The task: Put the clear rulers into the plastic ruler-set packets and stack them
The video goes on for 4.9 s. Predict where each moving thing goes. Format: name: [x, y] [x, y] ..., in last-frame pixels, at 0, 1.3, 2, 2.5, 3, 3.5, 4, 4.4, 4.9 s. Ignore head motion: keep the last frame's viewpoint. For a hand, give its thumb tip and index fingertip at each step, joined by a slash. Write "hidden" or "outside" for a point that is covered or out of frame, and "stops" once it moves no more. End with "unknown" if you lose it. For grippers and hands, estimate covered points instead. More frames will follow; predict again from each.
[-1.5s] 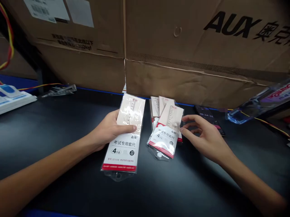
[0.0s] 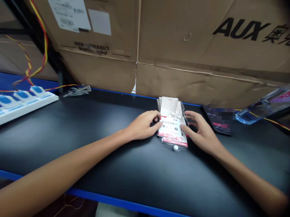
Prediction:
left hand: [162, 124]/[162, 121] [151, 133]/[146, 116] [129, 105]/[128, 99] [123, 100]/[121, 84] [125, 103]/[130, 95] [167, 131]/[160, 121] [177, 139]/[165, 133] [176, 142]/[166, 138] [162, 136]/[161, 135]
right hand: [181, 125]/[184, 113] [186, 130]/[185, 117] [184, 120]/[184, 118] [184, 120]/[185, 117] [185, 121]/[184, 118] [177, 144]/[177, 139] [173, 145]/[173, 145] [174, 145]/[173, 145] [178, 143]/[176, 145]

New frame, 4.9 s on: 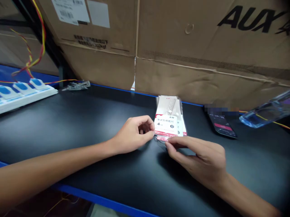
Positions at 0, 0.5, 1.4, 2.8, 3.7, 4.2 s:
red and white ruler-set packet: [167, 118] [167, 119] [163, 118] [178, 110] [180, 123] [154, 106]
clear stencil ruler: hidden hidden hidden [191, 101] [200, 112] [217, 115]
left hand: [156, 133]/[155, 133] [159, 137]/[153, 130] [152, 134]/[150, 114] [163, 140]/[166, 125] [163, 148]/[170, 129] [148, 123]/[148, 113]
right hand: [172, 142]/[169, 143] [187, 126]/[185, 127] [197, 120]/[193, 118] [188, 122]/[187, 119] [186, 122]/[187, 121] [216, 108]/[217, 108]

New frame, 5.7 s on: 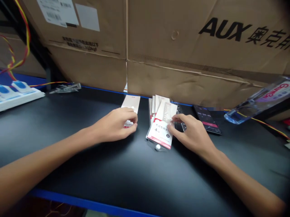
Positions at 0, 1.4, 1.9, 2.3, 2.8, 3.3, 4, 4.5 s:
red and white ruler-set packet: [163, 124] [152, 127] [153, 127] [129, 113] [130, 115] [130, 115] [125, 109] [125, 109]
red and white ruler-set packet: hidden hidden hidden [162, 117] [162, 117] [162, 117] [162, 117] [156, 125]
clear stencil ruler: [166, 113] [161, 113] [168, 116] [191, 114] [186, 121] [186, 120] hidden hidden
left hand: [136, 125]/[132, 128] [147, 129]/[143, 122] [148, 130]/[146, 123] [129, 107]/[125, 105] [128, 113]/[127, 104] [130, 117]/[130, 110] [136, 125]/[139, 124] [149, 121]/[148, 129]
right hand: [171, 126]/[172, 121] [168, 127]/[170, 124] [164, 128]/[170, 131] [189, 110]/[193, 107] [183, 122]/[180, 120] [184, 122]/[182, 121] [176, 121]/[178, 121] [174, 127]/[175, 129]

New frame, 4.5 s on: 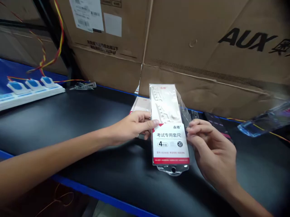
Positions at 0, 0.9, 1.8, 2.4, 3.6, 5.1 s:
red and white ruler-set packet: [168, 128] [171, 141] [144, 112] [141, 117] [143, 115] [143, 115]
brown and white ruler-set packet: hidden hidden [170, 121] [170, 121] [164, 150] [168, 143]
clear stencil ruler: [161, 108] [175, 122] [194, 122] [191, 118] [191, 118] hidden
clear stencil ruler: hidden hidden hidden hidden [175, 126] [171, 121]
left hand: [165, 124]/[162, 131] [170, 144]/[167, 151] [142, 109]/[141, 113] [140, 112]/[140, 101] [158, 153]/[172, 145] [158, 153]/[170, 139]
right hand: [189, 132]/[190, 134] [173, 139]/[178, 135] [194, 127]/[190, 123] [182, 129]/[179, 118] [181, 148]/[180, 147] [182, 136]/[184, 134]

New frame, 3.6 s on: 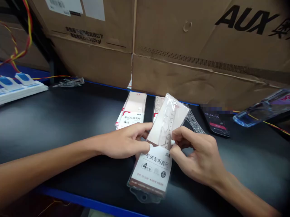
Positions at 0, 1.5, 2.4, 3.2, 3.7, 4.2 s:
brown and white ruler-set packet: [158, 148] [163, 141] [156, 135] [131, 113] [131, 116] [136, 130]
red and white ruler-set packet: hidden hidden hidden [163, 117] [163, 117] [170, 130]
clear stencil ruler: [168, 124] [163, 118] [186, 134] [194, 124] [188, 115] [188, 115]
left hand: [151, 153]/[166, 143] [150, 154]/[164, 137] [146, 138]/[156, 126] [129, 111]/[132, 103] [119, 109]/[122, 106] [150, 114]/[145, 121]
right hand: [176, 145]/[174, 145] [176, 132]/[178, 130] [179, 123]/[186, 126] [191, 123]/[192, 122] [174, 129]/[172, 126] [193, 133]/[193, 130]

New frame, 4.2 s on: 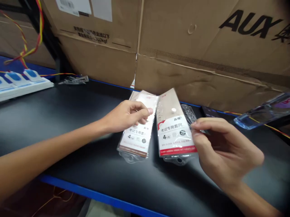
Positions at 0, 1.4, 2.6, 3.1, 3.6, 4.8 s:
brown and white ruler-set packet: [140, 127] [136, 111] stops
red and white ruler-set packet: [174, 127] [157, 149] [163, 158] [164, 135] [165, 132] [134, 107]
clear stencil ruler: [162, 113] [162, 128] [167, 128] [160, 111] [160, 108] [195, 124]
left hand: [154, 112]/[149, 119] [159, 144]/[155, 134] [160, 152]/[160, 138] [156, 133]/[153, 122] [156, 133]/[155, 120] [128, 106]/[122, 104]
right hand: [196, 131]/[196, 127] [172, 147]/[180, 151] [183, 150]/[186, 155] [182, 131]/[184, 127] [181, 127]/[182, 122] [192, 118]/[196, 112]

